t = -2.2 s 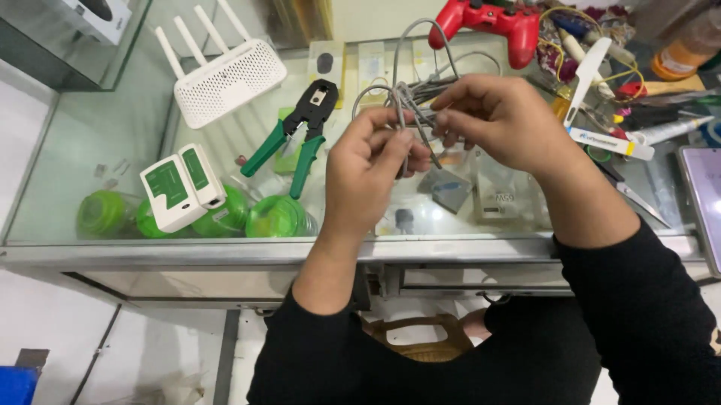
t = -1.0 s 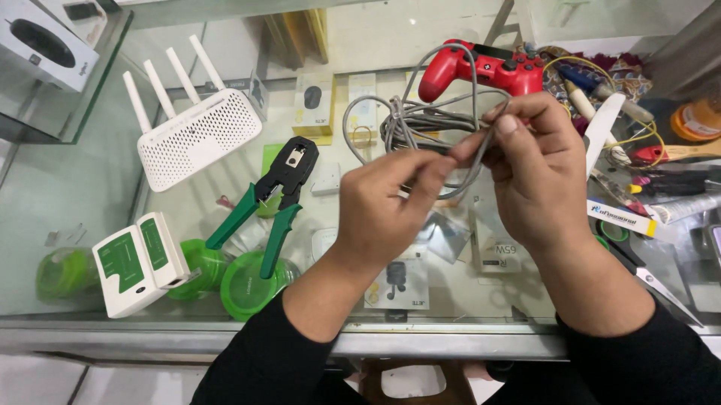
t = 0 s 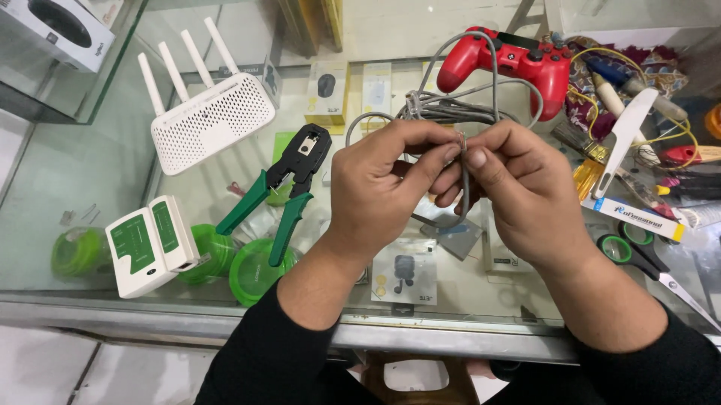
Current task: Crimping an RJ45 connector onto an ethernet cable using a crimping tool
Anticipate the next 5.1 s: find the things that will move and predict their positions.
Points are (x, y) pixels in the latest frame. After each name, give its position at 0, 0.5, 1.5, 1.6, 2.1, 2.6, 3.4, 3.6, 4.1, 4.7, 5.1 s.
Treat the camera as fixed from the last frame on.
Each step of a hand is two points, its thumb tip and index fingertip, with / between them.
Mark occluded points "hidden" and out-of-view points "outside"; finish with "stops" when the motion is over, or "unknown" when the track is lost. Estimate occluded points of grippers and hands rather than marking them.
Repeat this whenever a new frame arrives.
grey ethernet cable: (456, 109) (450, 134) (452, 114) (451, 114) (448, 112) (444, 119) (450, 111) (442, 113) (439, 112) (450, 112) (459, 116)
left hand: (451, 147)/(451, 136) (373, 113)/(383, 99) (444, 153)/(443, 156) (442, 151)/(441, 155) (456, 159)/(455, 140) (473, 179)/(459, 206) (470, 176)/(467, 188) (465, 175)/(474, 167) (465, 176)/(473, 175) (459, 171)/(476, 178) (469, 184)/(474, 180)
right hand: (472, 151)/(466, 165) (525, 108)/(514, 114) (463, 156)/(462, 159) (462, 154)/(463, 157) (484, 135)/(484, 135) (473, 149)/(480, 141) (480, 145)/(471, 151) (477, 142)/(475, 144) (472, 147)/(476, 142) (472, 159)/(455, 148) (505, 160)/(503, 155)

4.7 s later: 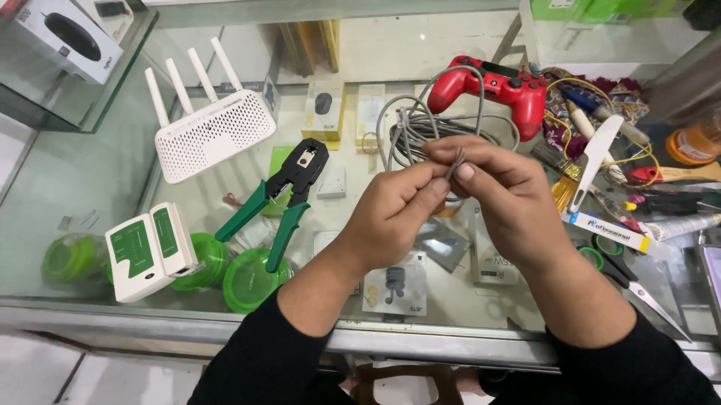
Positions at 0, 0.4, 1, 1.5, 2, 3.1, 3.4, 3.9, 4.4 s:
grey ethernet cable: (437, 130) (445, 134) (486, 134) (486, 143) (502, 149) (493, 138) (465, 138) stops
orange lighter: (562, 194) (562, 194) (562, 194) (562, 194) (562, 194) (378, 104) (373, 140) (383, 170) (386, 169)
left hand: (445, 182)/(460, 189) (454, 193)/(458, 191) (456, 183)/(477, 190) (445, 164)/(436, 155) (399, 140)/(410, 159) (382, 96)/(363, 110) (381, 146)/(394, 135) (387, 162)/(393, 186) (384, 153)/(397, 180)
right hand: (457, 172)/(442, 162) (484, 173)/(483, 169) (467, 172)/(438, 158) (446, 172)/(441, 196) (424, 178)/(424, 173) (439, 163)/(416, 155) (437, 162)/(423, 161) (423, 172)/(424, 180) (421, 173)/(421, 178)

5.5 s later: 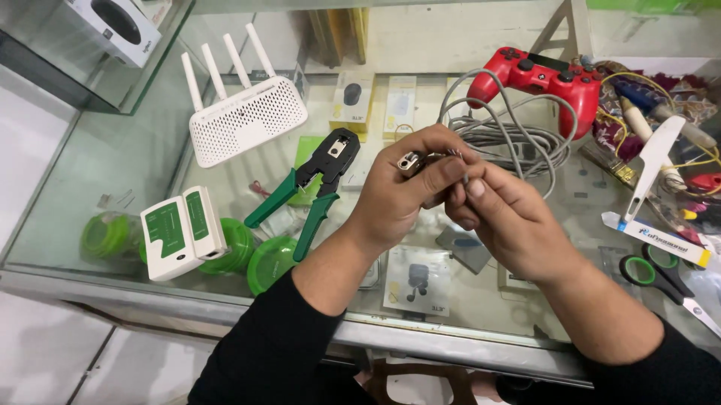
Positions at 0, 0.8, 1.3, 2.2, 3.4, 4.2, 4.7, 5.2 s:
grey ethernet cable: (507, 141) (491, 134) (523, 147) (534, 121) (518, 149) (532, 144) (538, 155) (509, 195)
orange lighter: (415, 165) (418, 195) (420, 214) stops
left hand: (461, 158)/(470, 149) (454, 166)/(428, 171) (459, 179)/(461, 162) (523, 184)/(540, 201) (503, 198)/(508, 217) (512, 174)/(517, 196) (507, 176)/(518, 191) (500, 165)/(505, 154)
right hand: (474, 186)/(455, 194) (504, 158)/(490, 162) (554, 137)/(547, 135) (535, 156)/(515, 152) (550, 173)/(550, 171) (545, 169)/(540, 171) (567, 162)/(535, 166) (548, 163)/(547, 114)

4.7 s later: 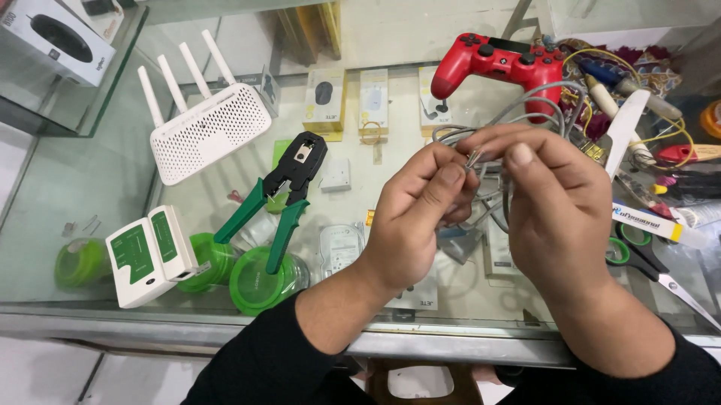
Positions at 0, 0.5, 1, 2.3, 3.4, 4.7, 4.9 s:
grey ethernet cable: (484, 146) (458, 190) (480, 177) (446, 140) (555, 89) (530, 106) (549, 106)
green-handled black crimping tool: (283, 190) (283, 190) (283, 190) (463, 123) (480, 184) (473, 180) (470, 180)
left hand: (455, 171)/(469, 185) (446, 161)/(452, 148) (305, 263)/(223, 205) (425, 165)/(379, 81) (396, 176)/(404, 138) (389, 167)/(404, 143) (386, 162)/(404, 143)
right hand: (513, 151)/(484, 157) (489, 156)/(486, 104) (474, 157)/(461, 154) (473, 145)/(457, 134) (541, 164)/(531, 138) (491, 162)/(468, 152) (501, 156)/(471, 148)

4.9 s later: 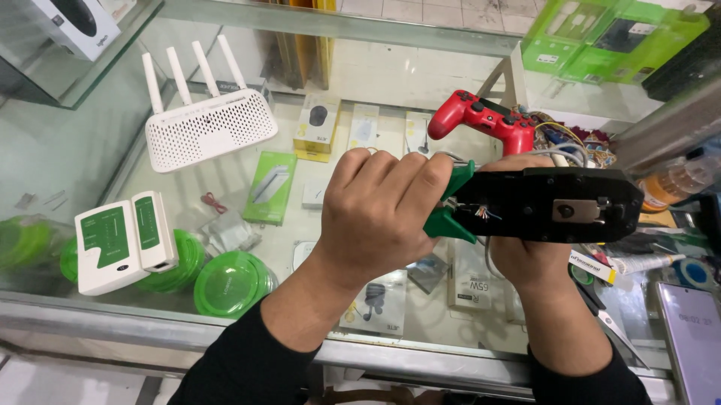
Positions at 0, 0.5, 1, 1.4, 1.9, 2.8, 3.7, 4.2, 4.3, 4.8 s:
grey ethernet cable: (546, 155) (554, 159) (559, 157) (558, 156) (557, 156) (550, 158) (524, 186) (556, 180) (553, 186) (510, 185)
green-handled black crimping tool: (479, 205) (483, 209) (485, 211) (482, 211) (482, 212) (480, 211) (467, 239) (460, 194) (464, 187) (459, 244)
left hand: (421, 176)/(439, 163) (437, 172)/(444, 164) (427, 175)/(446, 165) (423, 174)/(447, 167) (438, 171)/(445, 166) (434, 172)/(445, 171) (498, 171)/(464, 186) (468, 240)/(427, 229) (453, 240)/(424, 207) (476, 178)/(440, 191)
right hand: (505, 188)/(479, 179) (504, 182)/(483, 169) (502, 192)/(473, 172) (497, 187)/(476, 175) (501, 195)/(479, 176) (490, 201)/(475, 184) (481, 244)/(487, 259) (489, 195)/(481, 218) (483, 203)/(485, 221) (464, 247)/(486, 253)

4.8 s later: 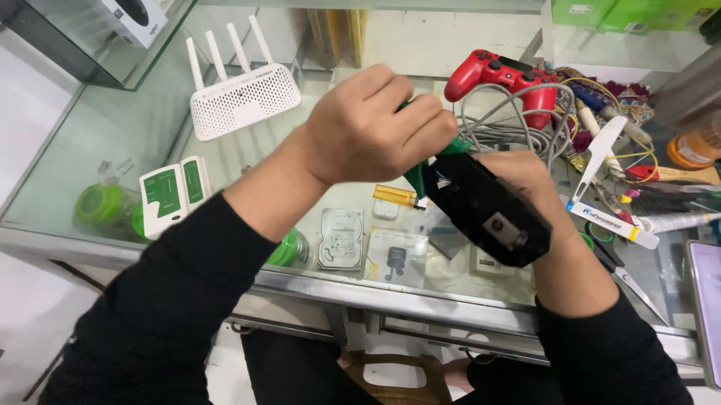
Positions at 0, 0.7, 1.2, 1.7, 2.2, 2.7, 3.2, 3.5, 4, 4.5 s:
grey ethernet cable: (509, 130) (509, 132) (536, 128) (514, 139) (498, 138) (508, 131) (494, 131) (484, 135) (473, 137) (496, 109)
green-handled black crimping tool: (445, 178) (443, 182) (450, 139) (436, 219) (430, 192) (335, 123) (325, 155) (330, 157) (336, 152) (334, 145)
left hand: (450, 109)/(423, 127) (413, 141)/(415, 141) (448, 181)/(409, 177) (463, 168)/(462, 163) (411, 153)/(422, 141) (357, 153)/(308, 110) (342, 183)/(302, 142) (352, 185)/(307, 147) (360, 171)/(303, 127) (448, 127)/(462, 111)
right hand: (463, 192)/(487, 199) (471, 185)/(472, 196) (469, 152)/(474, 181) (455, 215)/(443, 225) (448, 206)/(475, 213) (454, 152)/(439, 151) (469, 138)/(456, 139) (495, 130)/(470, 145) (518, 128)/(482, 146) (469, 138)/(461, 125)

